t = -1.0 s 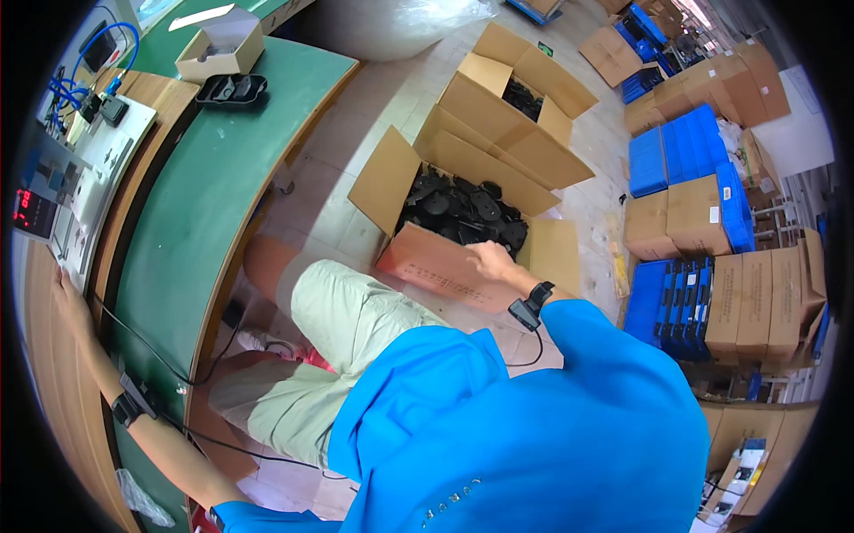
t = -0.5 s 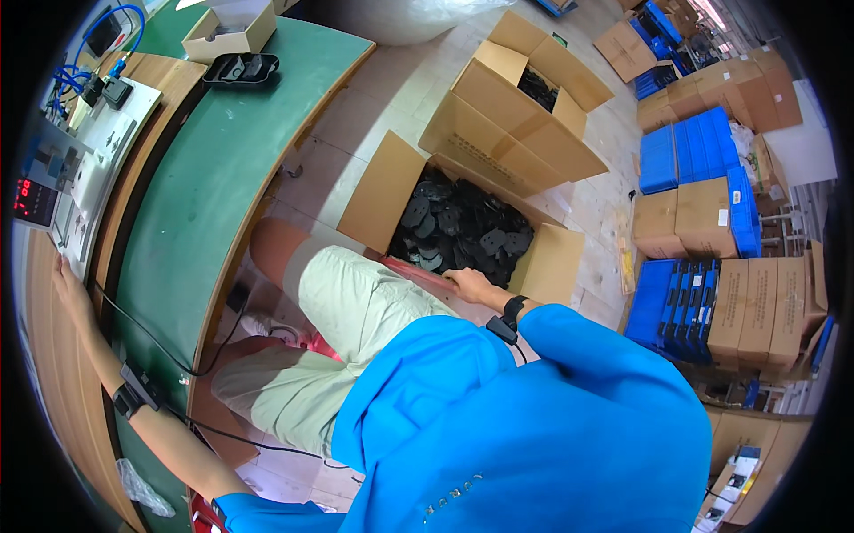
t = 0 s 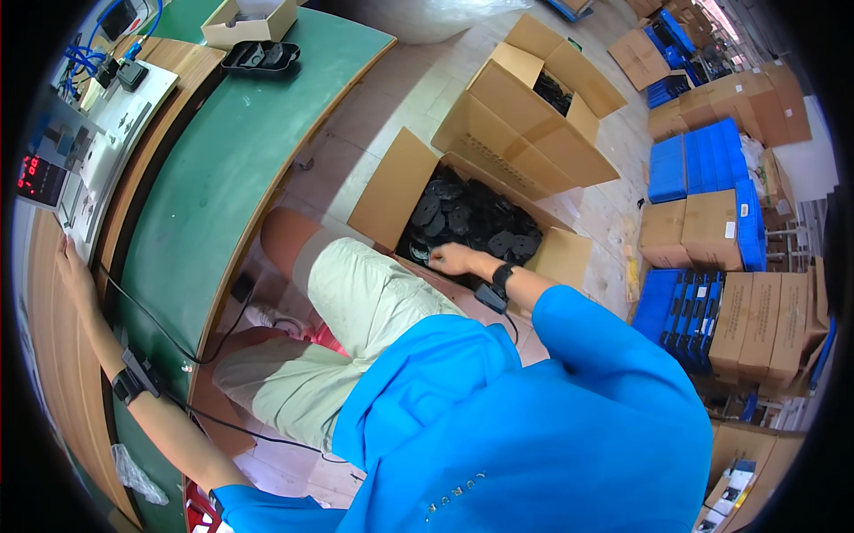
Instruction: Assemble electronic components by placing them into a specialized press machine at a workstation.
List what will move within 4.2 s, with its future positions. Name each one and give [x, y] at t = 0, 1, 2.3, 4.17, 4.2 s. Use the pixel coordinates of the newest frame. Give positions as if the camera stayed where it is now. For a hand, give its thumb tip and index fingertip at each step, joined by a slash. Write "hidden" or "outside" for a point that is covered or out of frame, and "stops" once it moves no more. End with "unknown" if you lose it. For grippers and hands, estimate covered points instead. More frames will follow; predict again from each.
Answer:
left hand: [65, 238]/[62, 233] [78, 239]/[72, 234] [89, 225]/[71, 223] stops
right hand: [428, 265]/[432, 261] [420, 245]/[421, 244] [304, 301]/[304, 291] stops

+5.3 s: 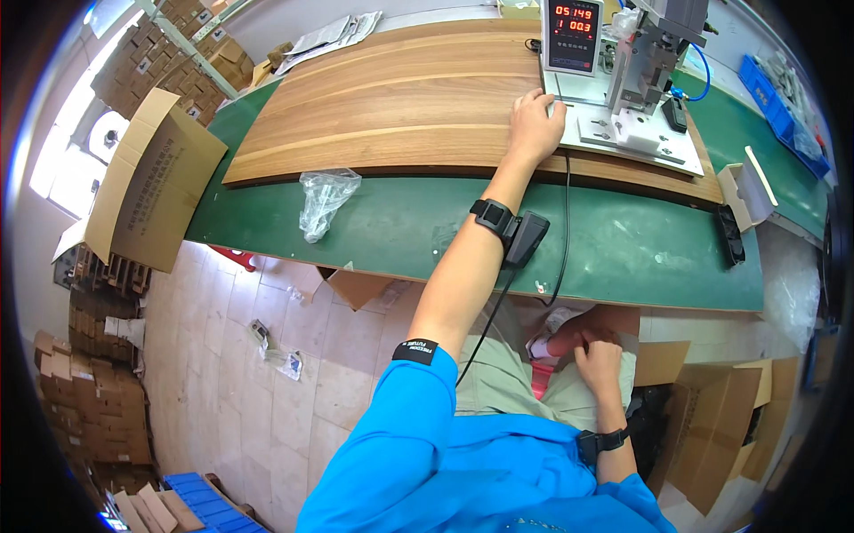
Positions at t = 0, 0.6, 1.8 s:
left hand: [564, 104]/[553, 96] [548, 102]/[545, 89] [577, 126]/[559, 93]
right hand: [578, 340]/[584, 341] [572, 342]/[578, 340] [514, 346]/[522, 341]

